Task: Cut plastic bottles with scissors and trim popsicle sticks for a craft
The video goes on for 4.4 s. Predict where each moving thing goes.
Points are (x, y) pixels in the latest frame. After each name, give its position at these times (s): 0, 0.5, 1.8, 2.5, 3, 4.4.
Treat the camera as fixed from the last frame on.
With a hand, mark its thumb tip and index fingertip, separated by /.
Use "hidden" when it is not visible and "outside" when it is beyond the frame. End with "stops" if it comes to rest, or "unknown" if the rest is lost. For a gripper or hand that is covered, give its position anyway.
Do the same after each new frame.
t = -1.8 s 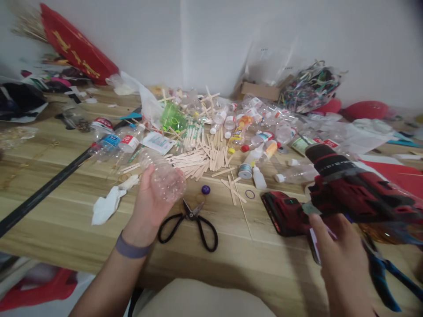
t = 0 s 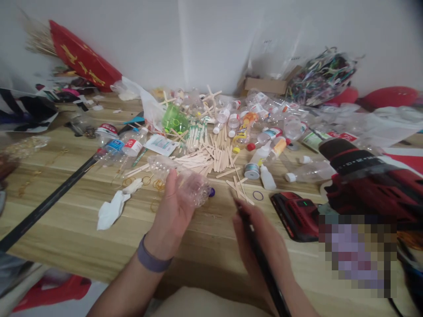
clear plastic bottle: (181, 180) (184, 173) (186, 172) (190, 174) (191, 175) (186, 170)
black scissors: (254, 242) (245, 235) (247, 235) (249, 228) (277, 207) (252, 206)
left hand: (175, 170)/(187, 171) (193, 169)/(198, 171) (198, 169)/(200, 171) (177, 160)/(193, 157) (178, 162)/(194, 160) (189, 167)/(198, 166)
right hand: (234, 213)/(231, 197) (222, 199)/(242, 173) (225, 198)/(243, 183) (229, 209)/(237, 190) (252, 199)/(244, 201) (226, 196)/(227, 221)

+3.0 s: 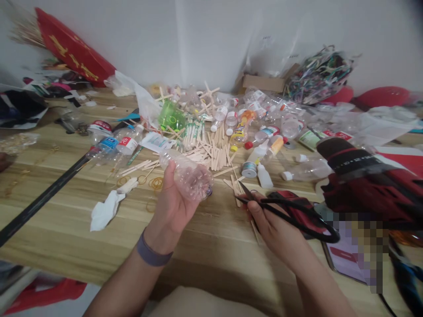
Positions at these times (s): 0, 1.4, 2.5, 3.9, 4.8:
clear plastic bottle: (188, 175) (182, 171) (179, 173) (187, 159) (189, 165)
black scissors: (274, 210) (249, 208) (231, 214) (223, 213) (232, 226)
left hand: (174, 162)/(190, 160) (186, 168)/(194, 167) (185, 168)/(199, 167) (203, 163)/(203, 166) (192, 163)/(196, 161)
right hand: (249, 200)/(241, 202) (223, 198)/(223, 223) (227, 196)/(221, 205) (215, 204)/(214, 212) (208, 196)/(208, 222)

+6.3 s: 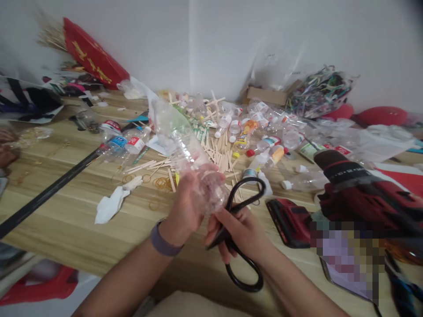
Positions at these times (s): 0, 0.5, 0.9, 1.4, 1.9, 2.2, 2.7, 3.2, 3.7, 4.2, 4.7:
clear plastic bottle: (191, 156) (186, 159) (186, 155) (192, 153) (184, 152) (183, 152) (182, 158) (185, 159) (191, 171) (187, 165) (182, 164)
black scissors: (234, 227) (237, 222) (227, 224) (231, 245) (229, 221) (228, 232) (231, 228) (223, 230) (237, 210) (223, 214) (234, 208)
left hand: (202, 169)/(202, 161) (197, 172)/(196, 162) (195, 175)/(202, 160) (195, 177)/(205, 157) (202, 166)/(193, 157) (194, 179)/(208, 168) (195, 164)/(196, 164) (174, 155)/(196, 157) (181, 162)/(199, 161) (192, 158)/(199, 167) unknown
right hand: (212, 206)/(211, 232) (212, 209)/(217, 226) (213, 207)/(213, 236) (218, 206)/(217, 235) (207, 207)/(210, 222) (212, 213)/(212, 245) (213, 206)/(214, 217) (209, 211)/(203, 241) (212, 199)/(217, 215) (232, 195)/(227, 201) (209, 195)/(213, 214)

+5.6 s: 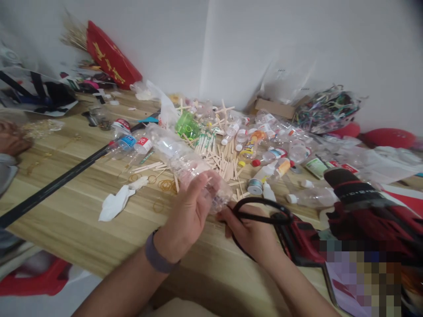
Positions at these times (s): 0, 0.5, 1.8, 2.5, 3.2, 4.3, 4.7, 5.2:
clear plastic bottle: (188, 166) (171, 156) (175, 165) (163, 157) (178, 159) (195, 156) (208, 156) (202, 183)
black scissors: (246, 220) (239, 229) (226, 239) (244, 223) (231, 240) (239, 248) (241, 246) (250, 244)
left hand: (208, 173)/(202, 169) (189, 160)/(192, 163) (210, 180)/(188, 168) (224, 191)/(203, 171) (218, 179)/(195, 164) (229, 186)/(207, 169) (235, 202)/(214, 176) (195, 166)/(206, 177)
right hand: (222, 205)/(220, 225) (216, 215)/(213, 235) (235, 211)/(227, 203) (223, 211)/(223, 226) (230, 212)/(223, 220) (227, 222)/(223, 230) (213, 228)/(212, 253) (218, 225)/(215, 242)

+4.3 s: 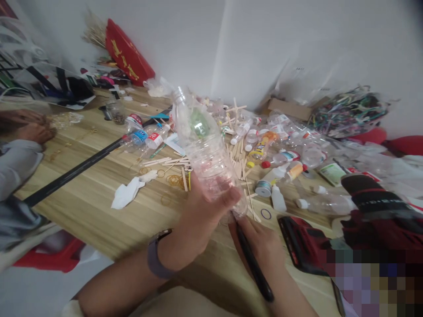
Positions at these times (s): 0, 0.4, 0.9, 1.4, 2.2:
clear plastic bottle: (207, 152) (221, 152) (211, 179) (206, 166) (223, 159)
black scissors: (246, 247) (248, 244) (257, 244) (248, 232) (242, 271)
left hand: (242, 183)/(217, 166) (246, 199)/(224, 173) (205, 163)/(216, 174) (217, 170)/(213, 173) (226, 185)/(231, 170)
right hand: (235, 220)/(229, 228) (221, 224)/(218, 249) (225, 222)/(221, 238) (230, 215)/(226, 223) (228, 232)/(222, 272)

